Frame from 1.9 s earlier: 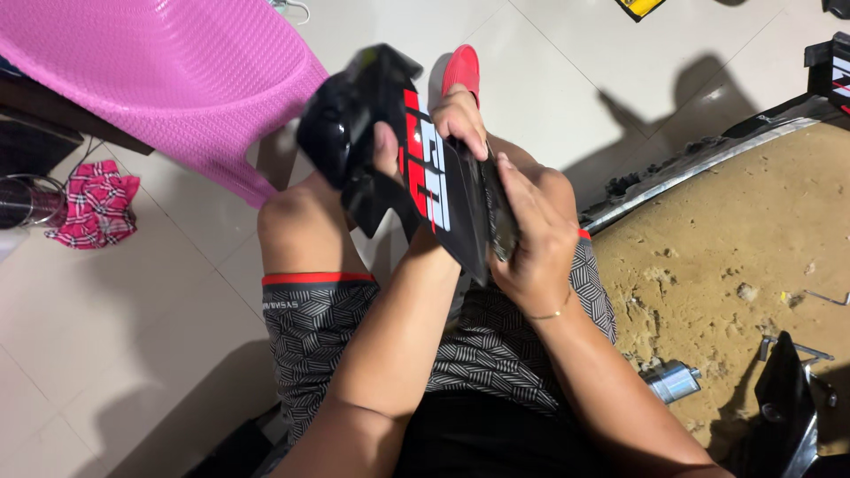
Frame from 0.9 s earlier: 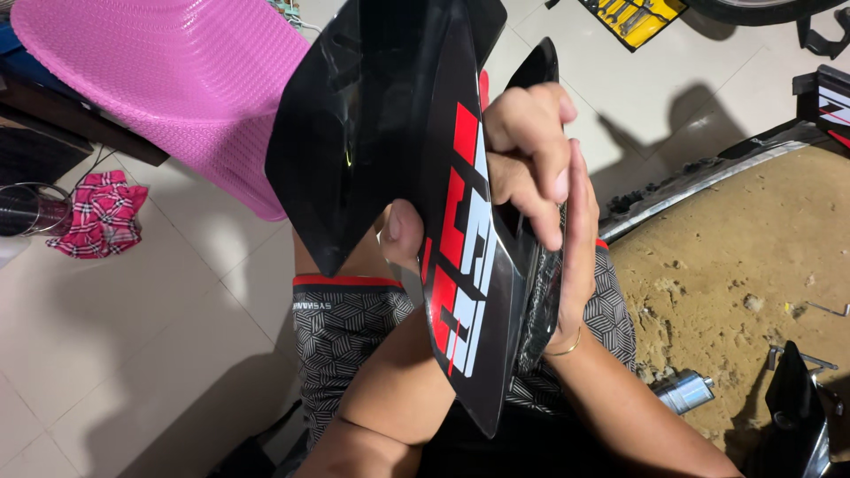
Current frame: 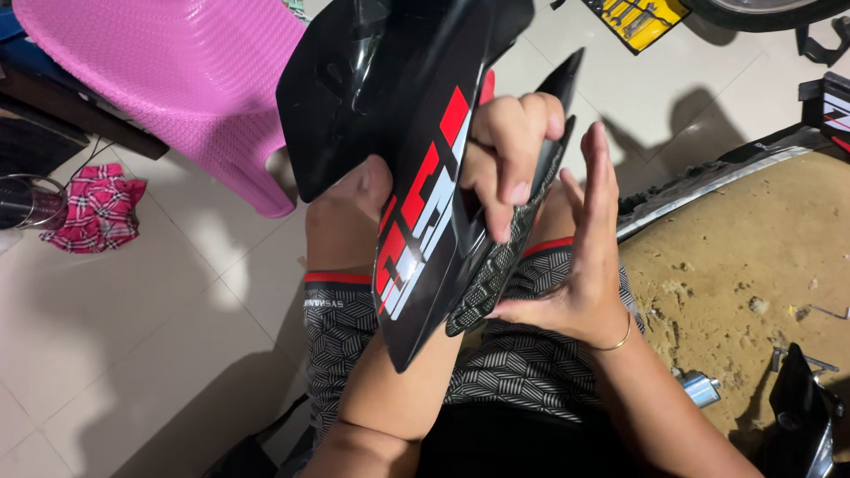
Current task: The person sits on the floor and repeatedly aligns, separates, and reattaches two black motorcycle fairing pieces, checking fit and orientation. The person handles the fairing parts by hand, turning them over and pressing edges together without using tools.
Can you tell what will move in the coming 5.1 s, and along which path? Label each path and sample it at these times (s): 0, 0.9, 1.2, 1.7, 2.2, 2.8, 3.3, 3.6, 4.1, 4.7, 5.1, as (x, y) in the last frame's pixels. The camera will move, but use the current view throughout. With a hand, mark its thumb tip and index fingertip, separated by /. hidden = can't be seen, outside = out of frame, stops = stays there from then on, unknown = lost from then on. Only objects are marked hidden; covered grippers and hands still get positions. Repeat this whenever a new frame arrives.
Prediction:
black fairing with red and white 150 decal: (425, 179) (455, 172) (476, 172) (511, 189) (493, 223) (462, 211) (457, 225) (455, 231) (458, 226) (455, 239) (459, 251)
black angular fairing cover panel: (521, 219) (558, 243) (548, 225) (586, 188) (566, 218) (518, 216) (508, 219) (501, 221) (508, 218) (506, 223) (508, 232)
left hand: (405, 218)/(565, 193) (391, 177)/(588, 125) (428, 204)/(509, 165) (451, 233)/(455, 190) (485, 240)/(469, 187) (443, 206)/(441, 225) (445, 205)/(433, 229) (448, 205)/(434, 209) (448, 203)/(435, 205) (444, 209)/(426, 211) (445, 213)/(431, 217)
right hand: (486, 318)/(596, 143) (501, 333)/(639, 162) (509, 303)/(599, 150) (643, 118)/(542, 121) (626, 158)/(533, 152) (519, 205)/(515, 217) (500, 218)/(496, 206) (494, 220)/(499, 213) (506, 209)/(498, 203) (507, 214)/(503, 212) (500, 222)/(493, 208)

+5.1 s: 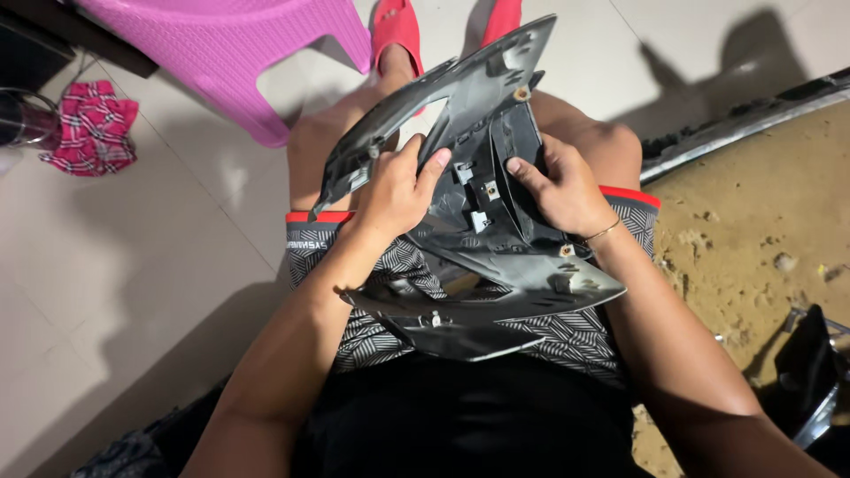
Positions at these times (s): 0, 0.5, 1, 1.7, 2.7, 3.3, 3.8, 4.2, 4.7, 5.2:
black fairing with red and white 150 decal: (458, 193) (466, 187) (473, 161) (466, 158) (443, 167) (462, 114) (476, 106) stops
black angular fairing cover panel: (514, 173) (522, 172) (543, 147) (542, 138) (539, 131) (566, 93) (570, 84) (544, 86) (536, 98) (552, 109)
left hand: (443, 148)/(429, 153) (446, 163)/(434, 164) (444, 158)/(431, 125) (437, 143)/(431, 115) (435, 179)/(442, 163) (415, 143)/(450, 140) (475, 181)/(470, 158) (470, 164)/(460, 156) (475, 167)/(478, 158) (461, 167)/(464, 156)
right hand: (506, 161)/(500, 145) (524, 159)/(517, 151) (539, 133)/(533, 121) (544, 123)/(538, 104) (519, 177)/(508, 172) (521, 155)/(514, 161) (519, 143)/(509, 145) (508, 146)/(504, 162) (509, 153)/(506, 164) (507, 166)/(503, 176)

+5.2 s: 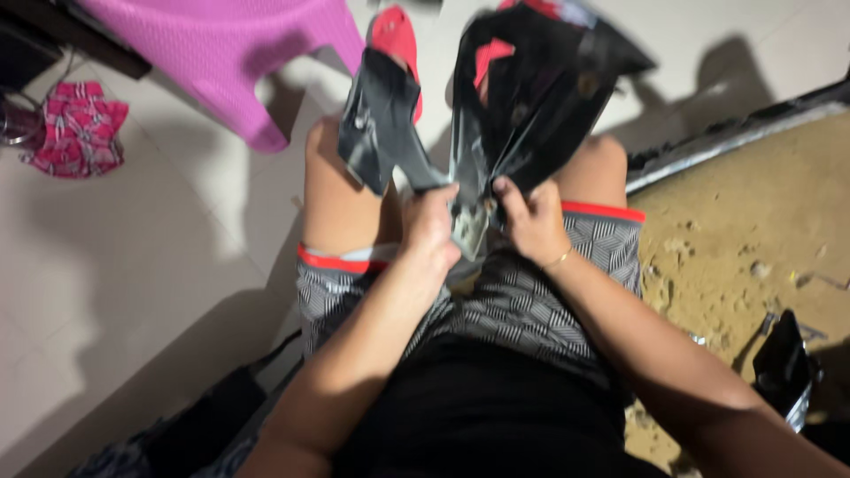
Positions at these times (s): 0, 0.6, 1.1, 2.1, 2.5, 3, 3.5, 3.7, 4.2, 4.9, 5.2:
black fairing with red and white 150 decal: (467, 119) (474, 117) (467, 111) (486, 77) (478, 72) (470, 78) (476, 93) (466, 84) (461, 82) (467, 81) (483, 83)
black angular fairing cover panel: (545, 122) (553, 122) (546, 113) (572, 69) (587, 60) (575, 91) (573, 102) (569, 94) (563, 96) (570, 92) (583, 91)
left hand: (455, 176)/(457, 165) (455, 180)/(458, 175) (449, 174)/(455, 168) (478, 158)/(471, 145) (482, 168)/(459, 121) (448, 167)/(432, 120) (461, 186)/(448, 151) (448, 173)/(433, 136) (442, 166)/(427, 129) (451, 173)/(435, 131) (465, 182)/(455, 141)
right hand: (500, 176)/(495, 186) (505, 182)/(497, 193) (496, 172)/(488, 187) (524, 143)/(516, 156) (535, 133)/(526, 117) (579, 92)/(561, 106) (583, 96)/(572, 104) (572, 102)/(563, 136) (572, 99)/(573, 139) (580, 93)/(576, 127) (594, 92)/(582, 107)

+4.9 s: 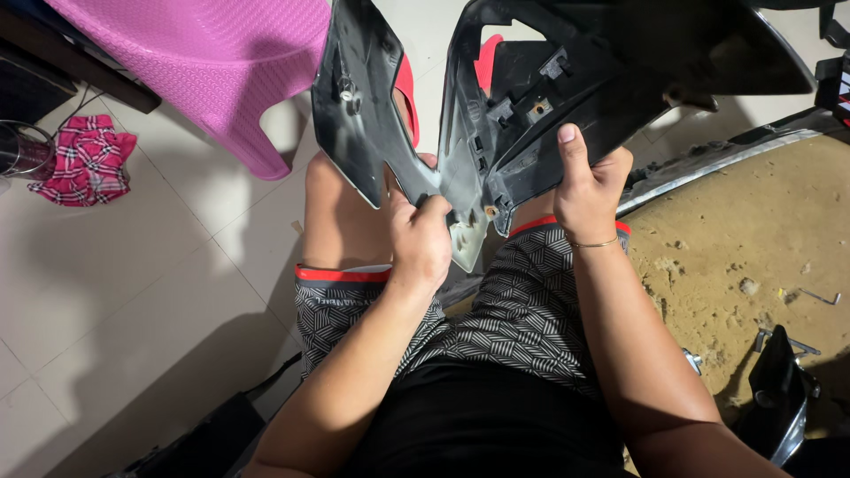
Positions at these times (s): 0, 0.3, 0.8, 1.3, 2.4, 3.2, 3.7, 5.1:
black fairing with red and white 150 decal: (460, 117) (474, 119) (473, 117) (473, 110) (458, 175) (452, 201) (474, 186) (423, 141)
black angular fairing cover panel: (558, 126) (570, 125) (567, 125) (573, 122) (530, 167) (517, 212) (522, 211) (571, 179)
left hand: (446, 203)/(429, 164) (460, 211)/(449, 173) (460, 203)/(448, 163) (450, 191)/(435, 147) (511, 111)/(493, 107) (502, 137)/(487, 132) (488, 121)/(483, 113) (387, 78)/(415, 85)
right hand: (568, 127)/(566, 158) (581, 126)/(570, 140) (578, 125)/(574, 153) (583, 126)/(585, 159) (533, 154)/(541, 173) (522, 181)/(521, 171) (533, 179)/(546, 178) (600, 160)/(589, 143)

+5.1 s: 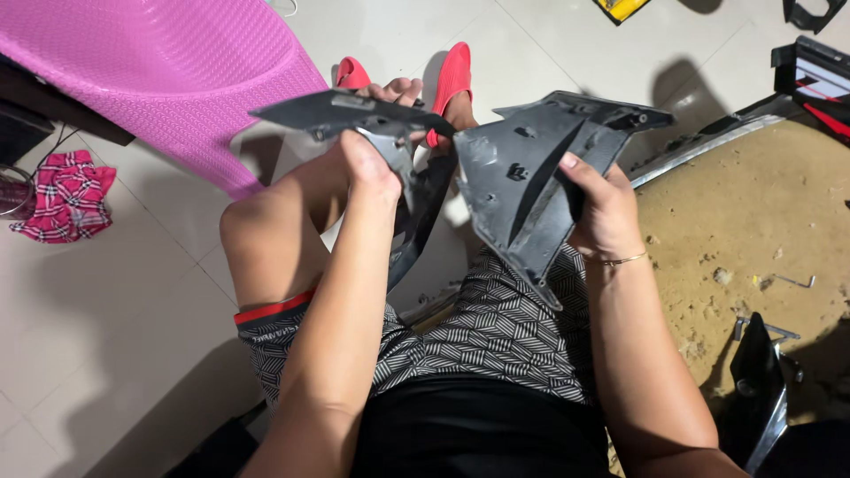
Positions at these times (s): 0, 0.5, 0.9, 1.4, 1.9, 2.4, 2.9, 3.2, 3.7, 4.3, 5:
black fairing with red and white 150 decal: (396, 153) (387, 147) (379, 156) (396, 160) (400, 163) (391, 170) (264, 126) (293, 127) (384, 168) (367, 160) (376, 156)
black angular fairing cover panel: (542, 179) (519, 194) (525, 206) (545, 198) (563, 195) (595, 183) (631, 140) (610, 150) (567, 174) (593, 190) (613, 178)
left hand: (354, 93)/(382, 99) (338, 87)/(365, 100) (325, 90)/(358, 103) (355, 83)/(408, 116) (347, 138)/(395, 122) (340, 104)/(373, 115) (180, 96)/(230, 96) (214, 97)/(256, 100) (327, 115)/(376, 122) (249, 103)/(296, 91) (280, 72)/(319, 69)
right hand: (567, 159)/(557, 143) (547, 174)/(537, 150) (557, 184)/(548, 161) (578, 184)/(578, 150) (596, 188)/(591, 163) (632, 179)/(628, 145) (661, 155)/(675, 135) (636, 162)/(646, 143) (594, 172)/(593, 157) (630, 174)/(628, 163) (662, 167)/(652, 155)

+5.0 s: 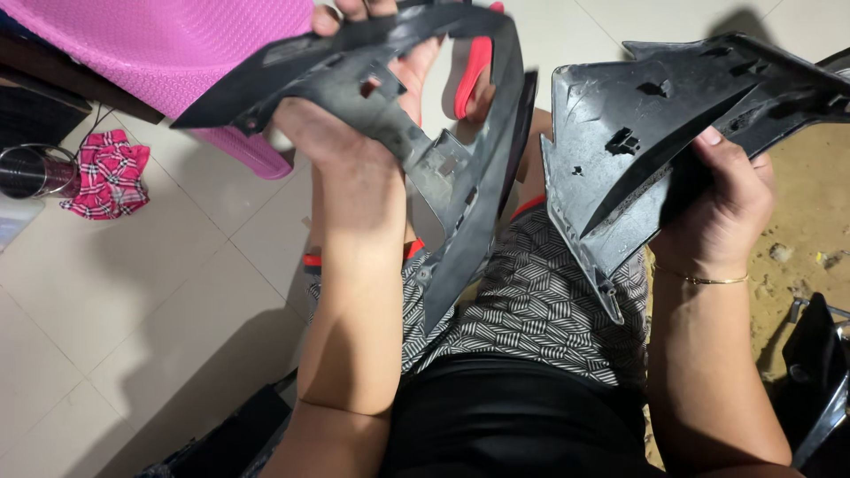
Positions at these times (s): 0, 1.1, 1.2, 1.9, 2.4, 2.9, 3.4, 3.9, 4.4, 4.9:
black fairing with red and white 150 decal: (392, 126) (434, 147) (422, 159) (377, 209) (368, 226) (387, 237) (344, 213) (382, 191) (396, 215) (392, 204)
black angular fairing cover panel: (651, 146) (641, 188) (640, 184) (561, 212) (554, 256) (557, 269) (524, 244) (565, 193) (641, 129) (621, 133)
left hand: (291, 38)/(331, 32) (414, 76)/(464, 96) (460, 109)/(490, 118) (477, 209)/(483, 170) (470, 240)/(472, 196) (456, 239)/(489, 220) (448, 162)/(463, 151) (473, 148)/(485, 99) (479, 223)/(496, 163) (475, 202)/(491, 169)
right hand: (708, 132)/(697, 118) (696, 154)/(683, 139) (698, 153)/(686, 125) (637, 159)/(710, 74) (565, 154)/(605, 136) (589, 158)/(606, 160) (562, 185)/(594, 134) (661, 156)/(685, 106) (754, 131)/(792, 86) (725, 132)/(768, 90)

